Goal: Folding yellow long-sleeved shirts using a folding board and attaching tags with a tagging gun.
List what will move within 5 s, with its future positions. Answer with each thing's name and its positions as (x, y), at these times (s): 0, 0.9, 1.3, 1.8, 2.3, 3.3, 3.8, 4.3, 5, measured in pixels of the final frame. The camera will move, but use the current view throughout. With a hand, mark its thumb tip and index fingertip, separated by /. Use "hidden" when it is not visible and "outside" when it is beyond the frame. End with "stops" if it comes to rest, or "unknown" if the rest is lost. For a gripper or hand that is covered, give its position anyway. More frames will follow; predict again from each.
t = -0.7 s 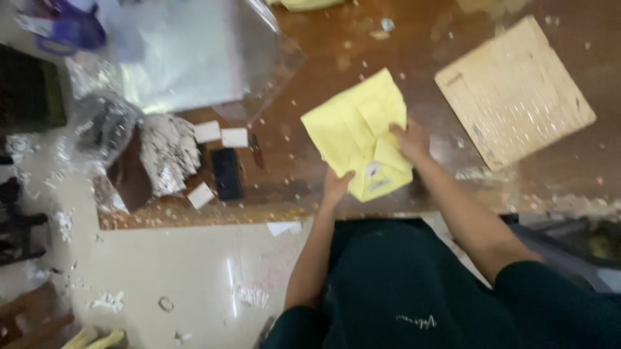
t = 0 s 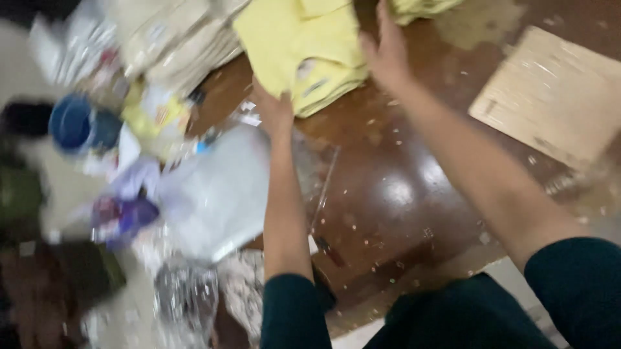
unfolded yellow long-sleeved shirt: hidden hidden outside outside outside (551, 285) (528, 318) (553, 199) (459, 183)
left hand: (282, 95)/(252, 77) (374, 85)/(361, 54) (592, 329)/outside outside outside (547, 326)/(547, 323) (538, 341)/(519, 337) (491, 301)/(489, 296) (400, 231)/(388, 218)
right hand: (365, 42)/(382, 12) (472, 248)/(486, 225) (594, 313)/(595, 296) outside outside outside outside outside/(618, 88) (499, 166)/(505, 144)

